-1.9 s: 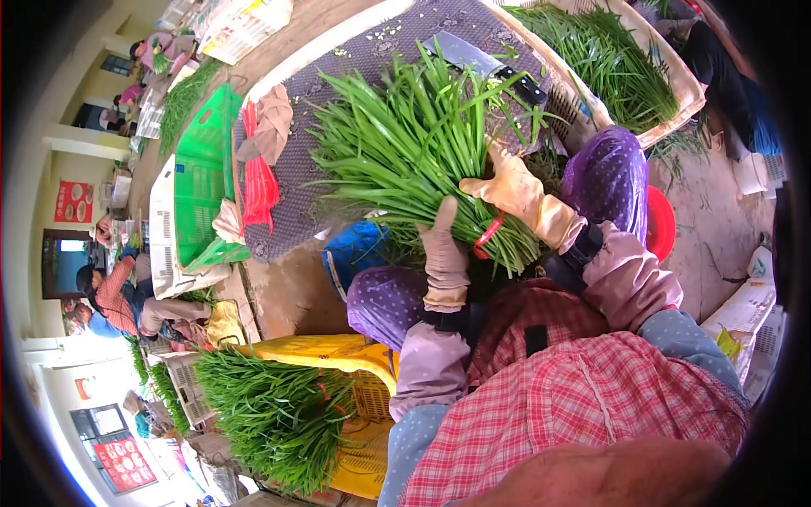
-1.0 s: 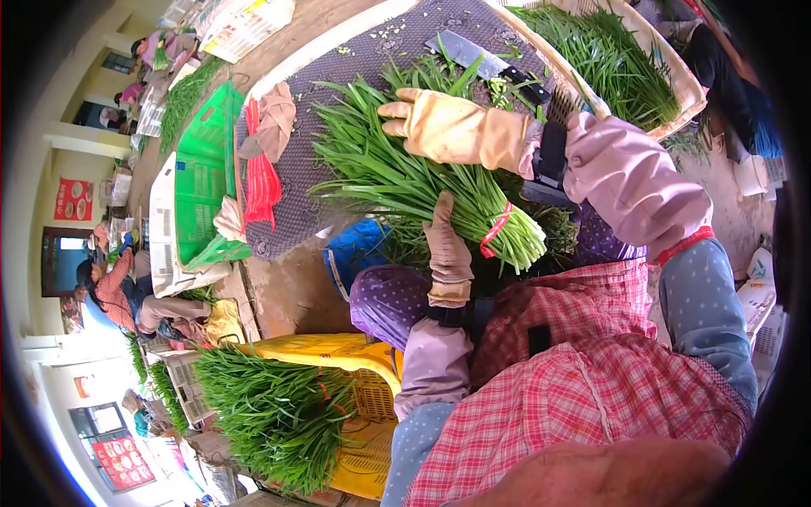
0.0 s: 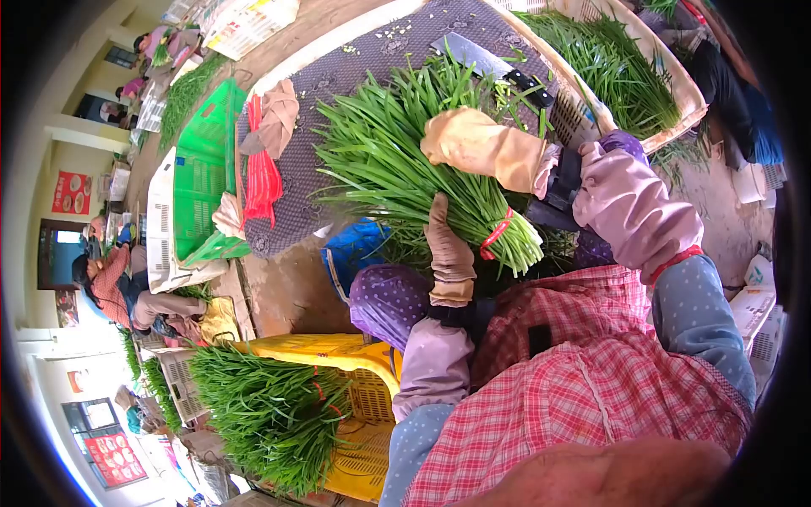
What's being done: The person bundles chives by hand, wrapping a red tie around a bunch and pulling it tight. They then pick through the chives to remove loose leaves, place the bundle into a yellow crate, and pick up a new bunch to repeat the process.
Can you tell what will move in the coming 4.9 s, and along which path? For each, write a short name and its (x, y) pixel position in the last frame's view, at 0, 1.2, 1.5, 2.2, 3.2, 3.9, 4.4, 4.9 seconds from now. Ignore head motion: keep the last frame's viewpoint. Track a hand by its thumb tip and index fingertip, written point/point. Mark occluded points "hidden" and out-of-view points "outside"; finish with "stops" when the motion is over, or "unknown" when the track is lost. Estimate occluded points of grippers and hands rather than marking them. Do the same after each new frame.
chive bundle tied with a red band: (418, 165) (389, 170) (387, 170) (394, 162) (403, 162) (400, 163) (401, 161) (404, 158)
left hand: (439, 196)/(449, 181) (402, 202)/(417, 184) (405, 200)/(414, 183) (405, 204)/(422, 186) (437, 207)/(419, 183) stops
right hand: (437, 159)/(435, 150) (520, 209)/(506, 186) (460, 214)/(458, 200) (443, 179)/(446, 118) (544, 4)/outside (441, 129)/(438, 128) (436, 117)/(439, 112) outside

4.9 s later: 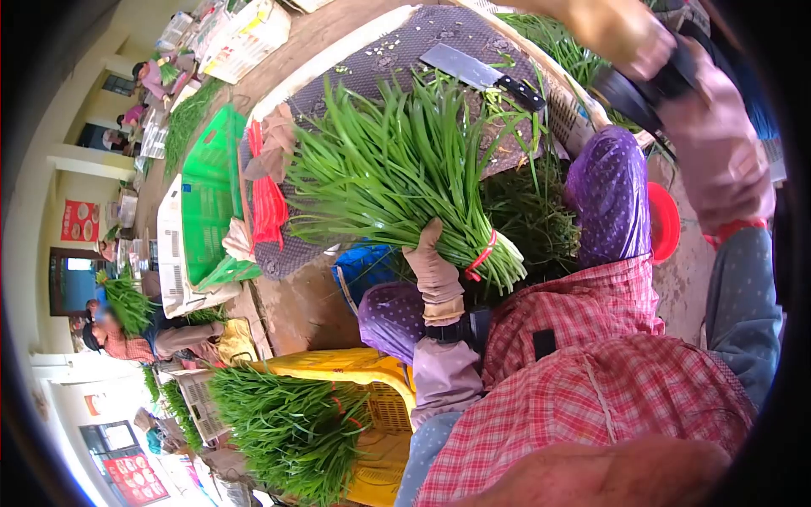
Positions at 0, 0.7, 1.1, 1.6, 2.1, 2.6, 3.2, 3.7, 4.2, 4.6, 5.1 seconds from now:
chive bundle tied with a red band: (399, 177) (382, 180) (393, 178) (404, 179) (376, 192) (368, 174) (400, 177) (402, 172) (407, 176) (398, 180) (395, 181)
left hand: (439, 221)/(419, 199) (441, 222)/(418, 201) (445, 222)/(425, 203) (451, 222)/(439, 199) (407, 223)/(396, 203) (368, 205)/(356, 192) (409, 230)/(440, 209) (404, 231)/(440, 210) (422, 234)/(443, 211) (409, 243)/(443, 218) (407, 244)/(445, 220)
right hand: outside (410, 166)/(409, 155) (399, 140)/(404, 145) (372, 110)/(377, 111) (528, 139)/(519, 160) (452, 258)/(441, 220) (474, 243)/(457, 215) (553, 280)/(553, 280) (490, 232)/(495, 225) (621, 296)/(625, 289) (566, 218)/(556, 197)

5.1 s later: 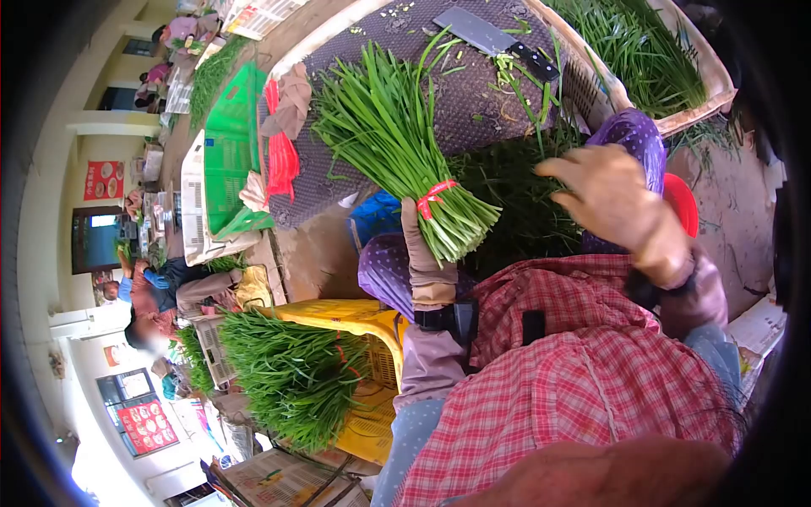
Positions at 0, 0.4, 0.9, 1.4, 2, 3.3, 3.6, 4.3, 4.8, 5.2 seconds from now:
chive bundle tied with a red band: (393, 142) (389, 147) (415, 127) (399, 174) (253, 402) (312, 399) (315, 399) (316, 404) (316, 395) (312, 395)
yellow plastic crate: (367, 374) (367, 374) (367, 374) (367, 374) (367, 374) (363, 374) (359, 375) (364, 375) (348, 368) (356, 366)
left hand: (400, 204)/(443, 183) (417, 208)/(445, 193) (485, 214)/(463, 193) (481, 202)/(434, 187) (296, 398)/(277, 379) (344, 404)/(337, 405) (349, 402)/(341, 401) (352, 398)/(351, 400) (345, 389)/(335, 389) (348, 394)/(341, 396)
right hand: (561, 196)/(551, 172) (494, 223)/(497, 215) (463, 178)/(446, 171) (460, 185)/(448, 177) (284, 394)/(254, 361) (337, 330)/(332, 329) (331, 334)/(333, 329) (341, 328)/(338, 327) (314, 332)/(330, 324) (319, 331)/(333, 327)

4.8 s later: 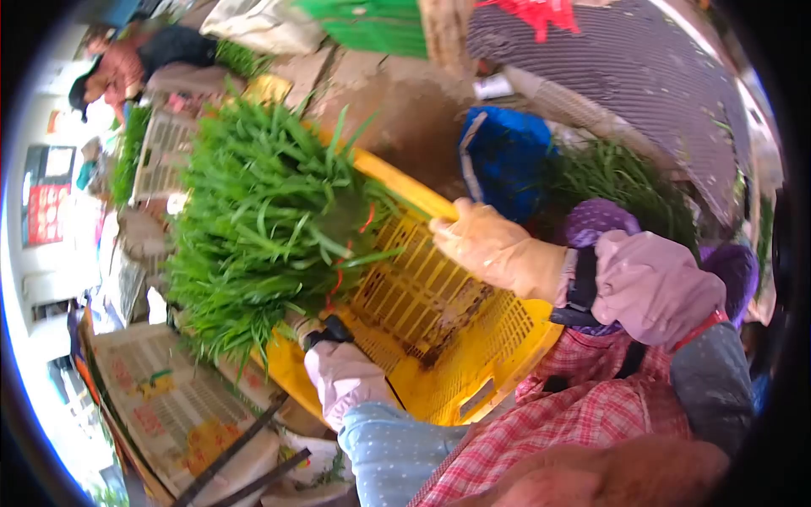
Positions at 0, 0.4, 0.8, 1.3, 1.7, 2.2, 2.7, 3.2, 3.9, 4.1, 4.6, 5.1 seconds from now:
yellow plastic crate: (405, 298) (414, 299) (409, 315) (426, 285) stops
red tie strip: hidden hidden hidden hidden hidden hidden (767, 243) hidden (738, 115) (736, 111) stops
left hand: (306, 293)/(290, 285) (315, 306)/(301, 302) (358, 222)/(332, 212) (299, 176)/(299, 174) (558, 87)/(557, 59) (594, 52)/(585, 44) (714, 316)/(722, 309) (738, 214)/(737, 217) (711, 135)/(708, 129) stops
right hand: (442, 223)/(460, 226) (440, 225)/(452, 230) (451, 252)/(433, 234) (685, 254)/(678, 239) (682, 275)/(678, 260) (712, 290)/(712, 278) (728, 192)/(713, 199) unknown

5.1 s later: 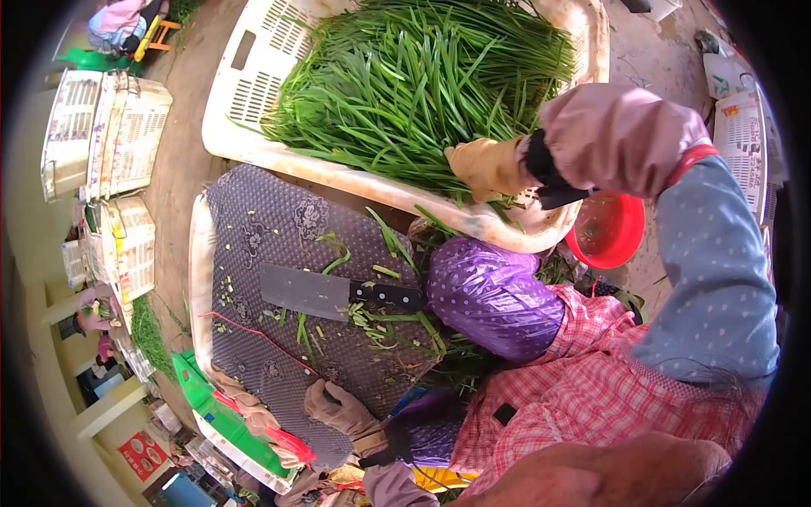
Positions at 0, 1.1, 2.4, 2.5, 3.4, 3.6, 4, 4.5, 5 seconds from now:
red tie strip: (262, 335) (264, 352) (317, 470) stops
untied bunch of chives: hidden (450, 106) (388, 421) (411, 408) (285, 492) (255, 492) outside (309, 505) (329, 487)
left hand: (330, 385)/(321, 383) (328, 386)/(321, 385) (448, 431)/(444, 416) (475, 417)/(462, 405) (356, 473)/(297, 472) (323, 456)/(282, 451) outside outside outside/(279, 498)
right hand: (483, 196)/(463, 164) (525, 147)/(511, 139) (426, 442)/(420, 405) (423, 446)/(401, 417) outside/(251, 484) outside/(257, 496) (393, 441)/(381, 419) (464, 428)/(440, 416) (462, 463)/(461, 461)

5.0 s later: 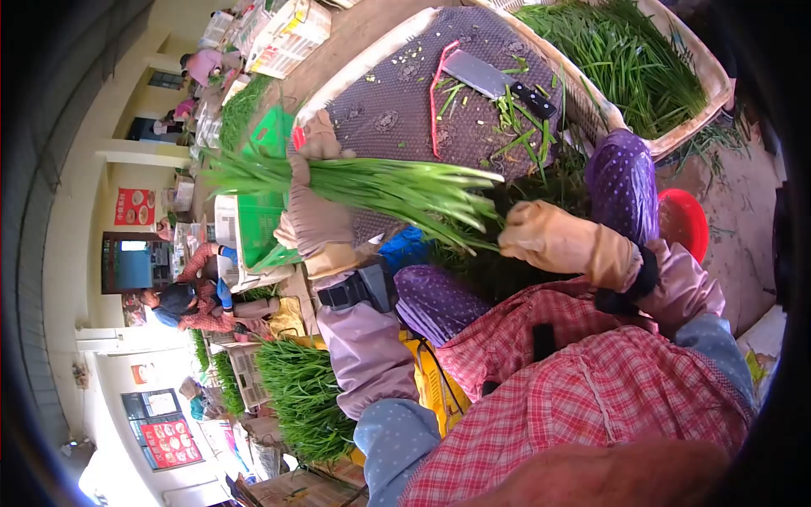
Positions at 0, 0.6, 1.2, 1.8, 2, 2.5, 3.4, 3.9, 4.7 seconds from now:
untied bunch of chives: (361, 185) (344, 194) (359, 187) (333, 200) (336, 195) (334, 188) (352, 193) (315, 196) (314, 177)
left hand: (290, 160)/(309, 149) (260, 178)/(281, 174) (276, 171)/(295, 167) (250, 195)/(271, 191) (257, 193)/(275, 189) (256, 191)/(271, 187) (275, 186)/(293, 178) (238, 201)/(251, 193) (238, 185)/(250, 166)
right hand: (508, 254)/(511, 248) (517, 224)/(529, 229) (453, 171)/(431, 181) (541, 252)/(528, 235) (490, 205)/(468, 168) (490, 182)/(502, 176) (542, 182)/(536, 188) (522, 210)/(508, 161) (553, 244)/(546, 222)

